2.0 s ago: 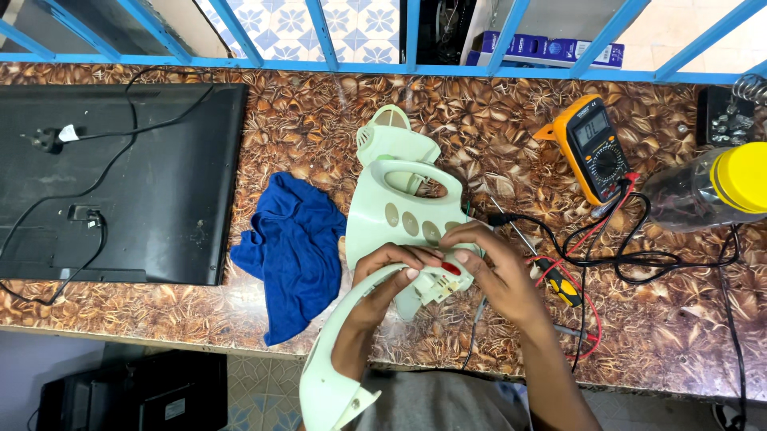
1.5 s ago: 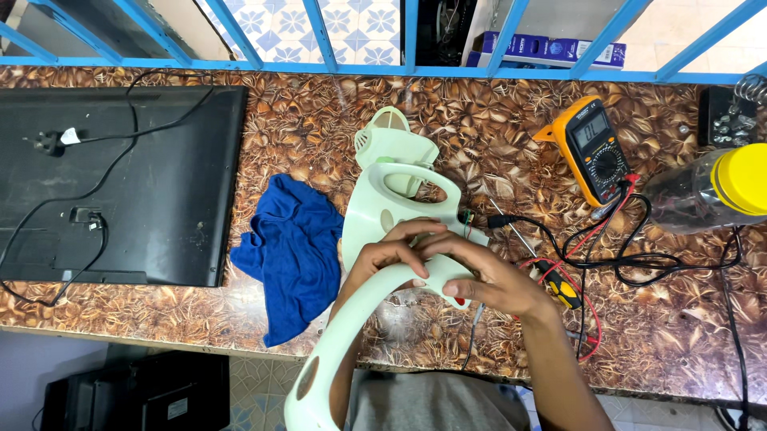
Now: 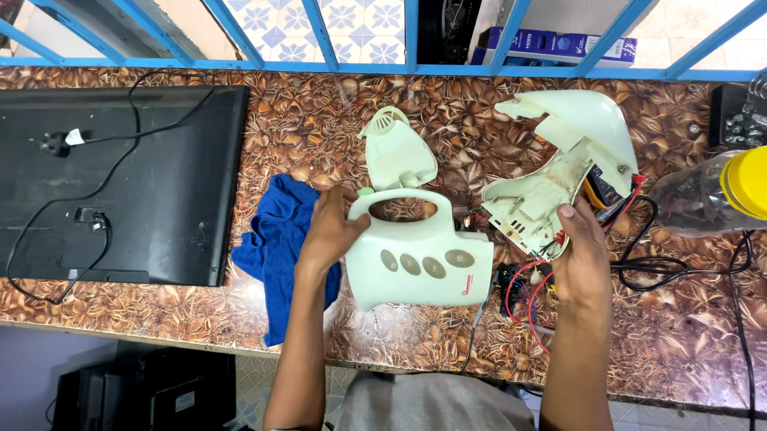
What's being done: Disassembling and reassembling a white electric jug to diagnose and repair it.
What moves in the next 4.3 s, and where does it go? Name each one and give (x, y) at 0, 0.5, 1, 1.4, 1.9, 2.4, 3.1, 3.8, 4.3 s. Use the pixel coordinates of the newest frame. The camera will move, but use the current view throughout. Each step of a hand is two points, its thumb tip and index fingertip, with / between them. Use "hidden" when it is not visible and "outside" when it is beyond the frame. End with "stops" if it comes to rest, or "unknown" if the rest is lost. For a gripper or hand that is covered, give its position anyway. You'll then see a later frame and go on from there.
white electric jug body: (416, 255) (423, 290) (432, 324) (446, 349) (439, 344) (438, 349) stops
white jug handle cover with red indicator: (566, 165) (575, 197) (591, 207) (589, 232) (583, 254) (591, 256) (466, 251) (443, 257) (438, 263)
left hand: (368, 219)/(357, 200) (366, 271)/(364, 233) (373, 351)/(374, 322) (394, 352)/(388, 377) (460, 305)/(431, 300) (477, 327)/(491, 286) (471, 327)/(481, 311) (472, 328)/(494, 321) (459, 306)/(475, 294)
right hand: (571, 215)/(560, 196) (589, 239)/(588, 219) (603, 248)/(616, 242) (597, 262)/(599, 235) (578, 278)/(573, 249) (582, 297)/(564, 269) (527, 276)/(523, 259) (508, 281)/(509, 260) (506, 284)/(504, 264)

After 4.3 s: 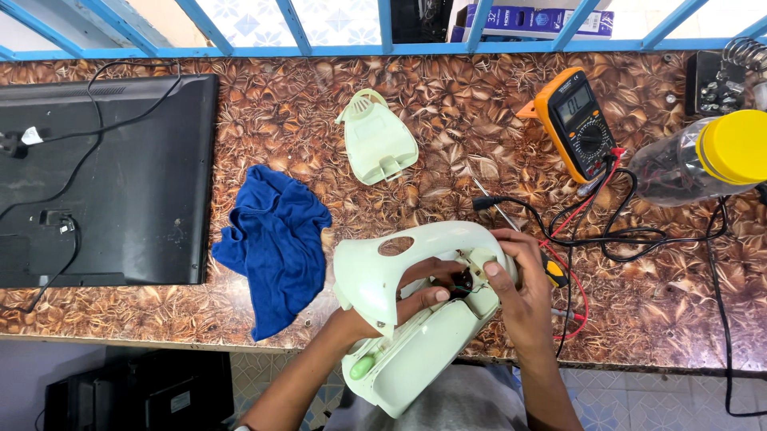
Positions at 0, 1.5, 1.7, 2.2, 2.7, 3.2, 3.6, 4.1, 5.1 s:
white jug handle cover with red indicator: (422, 248) (410, 278) (408, 281) (405, 289) (406, 295) (409, 306) (408, 311) (410, 315) (430, 341)
left hand: (444, 290)/(460, 277) (465, 315)/(457, 292) (452, 303)/(441, 278) (411, 263)/(415, 250) (390, 271)/(376, 293) (379, 285)/(394, 291) (364, 289)/(384, 299) (408, 371)/(405, 311) (409, 395)/(408, 327)
right hand: (490, 265)/(488, 245) (473, 270)/(475, 257) (470, 275)/(474, 260) (467, 280)/(466, 262) (467, 288)/(471, 264) (460, 300)/(467, 274) (459, 310)/(466, 277) (457, 309)/(463, 278) (504, 345)/(481, 280)

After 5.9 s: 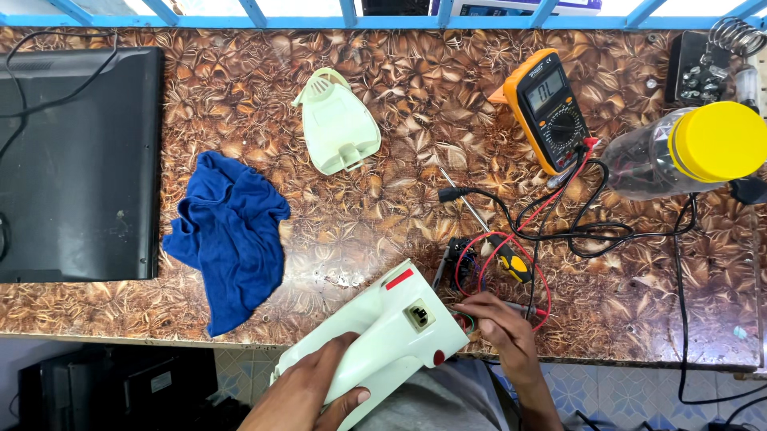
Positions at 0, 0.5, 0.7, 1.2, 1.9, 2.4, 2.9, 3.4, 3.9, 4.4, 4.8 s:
white electric jug body: (374, 347) (374, 349) (374, 348) (375, 348) (376, 350) (381, 351) (380, 349) (378, 349) (378, 346) (375, 353) (354, 337)
white jug handle cover with red indicator: (381, 341) (381, 342) (381, 341) (382, 340) (383, 345) (388, 348) (387, 346) (385, 344) (385, 340) (366, 307) (344, 267)
left hand: (366, 392)/(357, 339) (366, 391)/(358, 340) (367, 390)/(358, 342) (367, 388)/(356, 341) (371, 392)/(361, 336) (381, 398)/(374, 337) (378, 393)/(369, 337) (383, 385)/(367, 338) (379, 385)/(366, 331) (352, 341)/(343, 293) (325, 289)/(335, 275)
right hand: (484, 320)/(457, 307) (460, 325)/(456, 313) (458, 327)/(456, 316) (450, 341)/(447, 334) (457, 347)/(457, 328) (455, 339)/(457, 340) (473, 340)/(460, 339) (469, 342)/(457, 334) (475, 321)/(459, 317) (462, 320)/(452, 310) (441, 309)/(435, 292)

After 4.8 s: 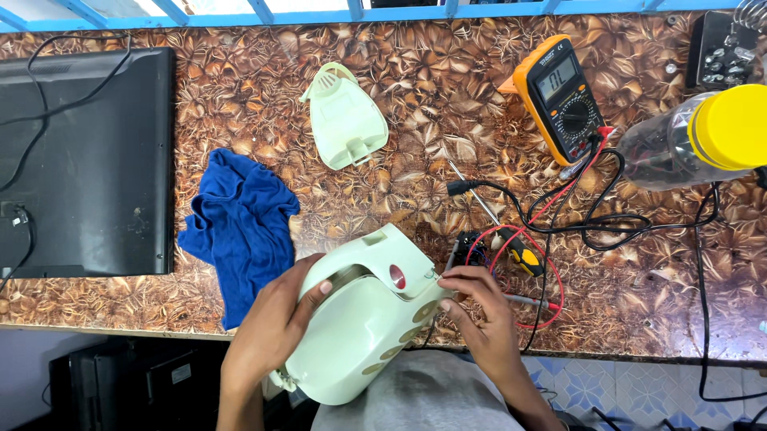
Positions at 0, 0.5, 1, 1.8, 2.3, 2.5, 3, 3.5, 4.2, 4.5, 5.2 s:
white electric jug body: (357, 328) (357, 322) (349, 313) (343, 306) (338, 302) (336, 302) (332, 294) (331, 301) (335, 313) (328, 307) (336, 301)
white jug handle cover with red indicator: (348, 259) (338, 241) (322, 230) (312, 217) (319, 218) (327, 213) (315, 195) (280, 198) (260, 207) (249, 233) (257, 262)
left hand: (328, 280)/(339, 267) (313, 256)/(331, 247) (310, 237)/(326, 243) (303, 229)/(319, 220) (310, 222)/(326, 207) (330, 210)/(347, 193) (306, 194)/(332, 171) (290, 193)/(312, 161) (291, 194)/(309, 167) (303, 215)/(319, 173) (332, 218)/(337, 204)
right hand: (445, 301)/(439, 284) (409, 267)/(412, 246) (383, 236)/(383, 223) (361, 229)/(362, 226) (357, 220)/(357, 219) (355, 218)/(356, 215) (358, 224)/(356, 220) (355, 241)/(354, 239) (369, 231)/(368, 225) (356, 231)/(358, 227) (347, 211)/(349, 214)

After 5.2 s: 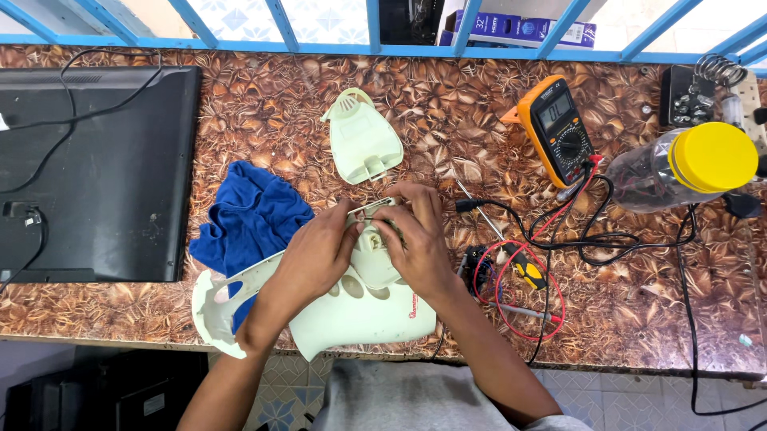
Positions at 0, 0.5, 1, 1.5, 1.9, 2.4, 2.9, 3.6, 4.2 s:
white jug handle cover with red indicator: (288, 266) (286, 269) (285, 270) (285, 274) (286, 275) (287, 277) (287, 278) (286, 278) (292, 282)

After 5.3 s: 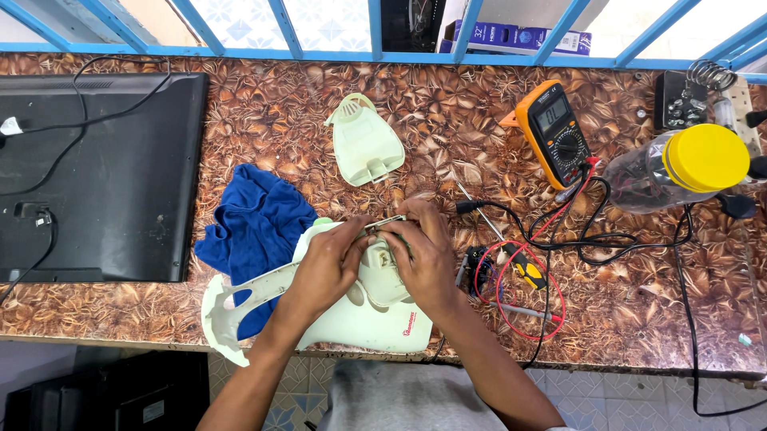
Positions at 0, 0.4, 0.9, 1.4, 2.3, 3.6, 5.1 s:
white jug handle cover with red indicator: (295, 275) (299, 279) (301, 286) (305, 292) stops
right hand: (382, 230)/(385, 229) (386, 228)/(387, 226) (386, 233)/(387, 231) (385, 236)/(386, 235) (392, 239)/(395, 235) stops

